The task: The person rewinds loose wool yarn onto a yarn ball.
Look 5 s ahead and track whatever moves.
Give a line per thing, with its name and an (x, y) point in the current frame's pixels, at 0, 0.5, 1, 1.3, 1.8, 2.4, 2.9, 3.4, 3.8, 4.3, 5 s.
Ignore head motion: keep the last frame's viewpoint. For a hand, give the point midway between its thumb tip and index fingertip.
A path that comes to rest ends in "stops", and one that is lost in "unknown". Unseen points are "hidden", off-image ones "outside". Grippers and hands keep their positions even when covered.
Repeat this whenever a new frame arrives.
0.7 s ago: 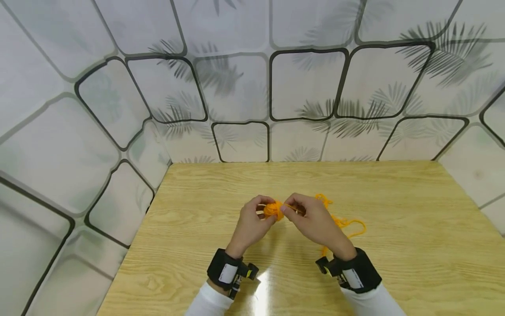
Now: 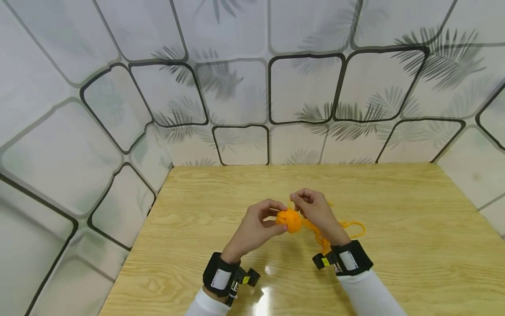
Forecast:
orange yarn ball: (290, 220) (271, 202) (273, 214) (284, 226) (287, 219) (271, 205) (280, 218) (285, 226) (284, 219) (266, 199) (264, 201)
loose orange yarn: (331, 231) (332, 223) (332, 224) (326, 233) (334, 226) (328, 224) (331, 229) (319, 231) (327, 228) (332, 227) (336, 228)
left hand: (287, 217) (269, 200) (274, 212) (284, 223) (283, 216) (271, 204) (279, 216) (284, 224) (279, 216) (261, 197) (263, 201)
right hand: (291, 197) (276, 219) (280, 209) (288, 195) (287, 201) (275, 219) (285, 205) (293, 194) (288, 197) (276, 215) (284, 220)

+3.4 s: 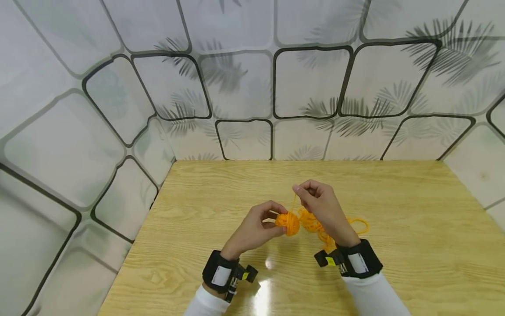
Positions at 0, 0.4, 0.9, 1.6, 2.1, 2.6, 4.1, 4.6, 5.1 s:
orange yarn ball: (288, 223) (287, 216) (269, 196) (267, 197) (271, 206) (279, 221) (275, 229) (286, 236) (264, 198)
loose orange yarn: (322, 228) (330, 225) (335, 225) (340, 225) (330, 233) (326, 238) (325, 229) (319, 231) (332, 233)
left hand: (287, 220) (282, 212) (264, 193) (266, 197) (271, 205) (281, 221) (276, 227) (281, 232) (259, 197)
right hand: (296, 191) (291, 194) (279, 212) (287, 217) (296, 209) (301, 198) (312, 184) (301, 184) (282, 215)

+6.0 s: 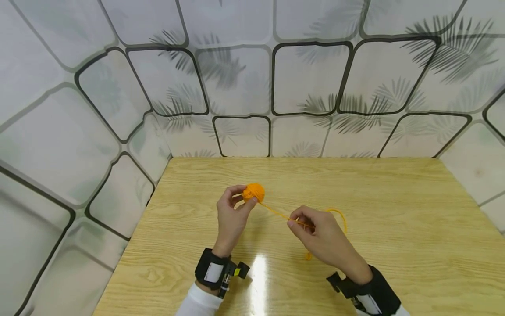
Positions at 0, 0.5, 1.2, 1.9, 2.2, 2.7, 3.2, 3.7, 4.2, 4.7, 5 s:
orange yarn ball: (254, 193) (238, 189) (271, 228) (283, 237) (277, 214) (267, 195) (264, 193) (261, 190) (257, 189) (259, 198) (257, 200)
loose orange yarn: (326, 232) (319, 239) (327, 232) (320, 229) (319, 231) (328, 233) (330, 232) (329, 231) (328, 230) (318, 236) (315, 238)
left hand: (251, 193) (238, 190) (271, 227) (279, 232) (271, 212) (262, 194) (262, 192) (258, 189) (255, 190) (260, 197) (260, 200)
right hand: (289, 223) (306, 219) (320, 184) (302, 183) (291, 195) (280, 215) (277, 222) (275, 222) (273, 225) (282, 213) (287, 205)

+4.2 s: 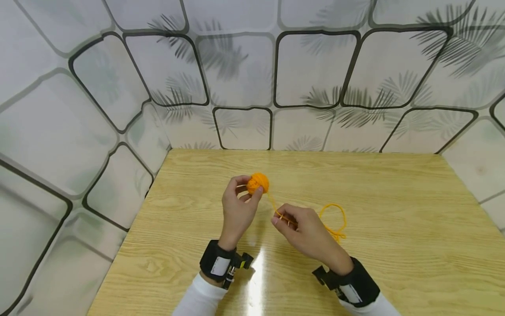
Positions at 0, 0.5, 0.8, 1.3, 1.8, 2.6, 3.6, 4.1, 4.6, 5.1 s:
orange yarn ball: (258, 183) (260, 192) (258, 195) (280, 233) (280, 231) (244, 180) (242, 183) (240, 186) (275, 226) (282, 243)
loose orange yarn: (330, 226) (319, 233) (316, 235) (314, 226) (312, 228) (324, 230) (321, 230) (316, 237) (317, 228) (314, 226)
left hand: (256, 184) (261, 192) (261, 195) (279, 229) (273, 227) (239, 181) (241, 185) (240, 186) (274, 222) (278, 238)
right hand: (273, 221) (283, 209) (289, 201) (293, 173) (283, 184) (270, 214) (288, 224) (304, 215) (308, 183) (302, 174)

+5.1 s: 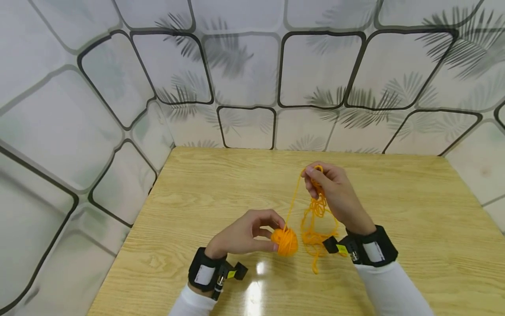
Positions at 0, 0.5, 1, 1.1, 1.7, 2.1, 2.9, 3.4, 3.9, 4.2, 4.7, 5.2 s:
orange yarn ball: (285, 241) (282, 225) (267, 194) (264, 190) (262, 188) (256, 190) (277, 223) (289, 244) (274, 214) (261, 193) (260, 192) (266, 205)
loose orange yarn: (317, 225) (314, 232) (321, 238) (324, 234) (326, 233) (314, 241) (323, 227) (318, 228) (314, 238) (321, 237) (323, 235) (312, 240)
left hand: (281, 236) (275, 223) (260, 194) (259, 191) (258, 189) (256, 192) (277, 223) (284, 241) (266, 212) (255, 194) (257, 193) (265, 206)
right hand: (306, 173) (296, 187) (281, 218) (278, 225) (280, 234) (297, 226) (321, 170) (305, 163) (291, 195) (284, 219) (281, 240) (298, 232)

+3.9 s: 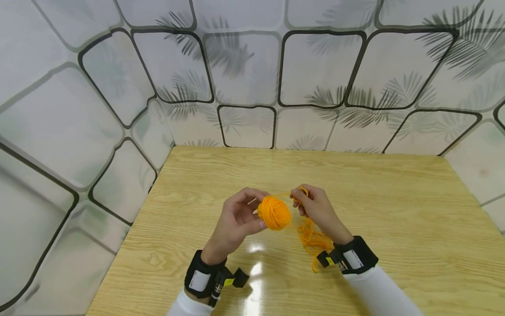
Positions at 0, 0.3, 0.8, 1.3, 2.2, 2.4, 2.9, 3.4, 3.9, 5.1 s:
orange yarn ball: (275, 212) (262, 191) (260, 191) (266, 204) (288, 251) (289, 249) (261, 196) (262, 189) (265, 198) (290, 243)
loose orange yarn: (314, 237) (320, 235) (323, 234) (312, 238) (320, 227) (318, 229) (314, 238) (324, 232) (311, 238) (318, 230)
left hand: (266, 211) (256, 192) (258, 192) (265, 205) (285, 246) (283, 242) (254, 195) (257, 191) (263, 198) (284, 237)
right hand: (291, 194) (284, 218) (281, 239) (299, 230) (326, 171) (316, 174) (287, 213) (280, 240) (295, 225) (309, 178)

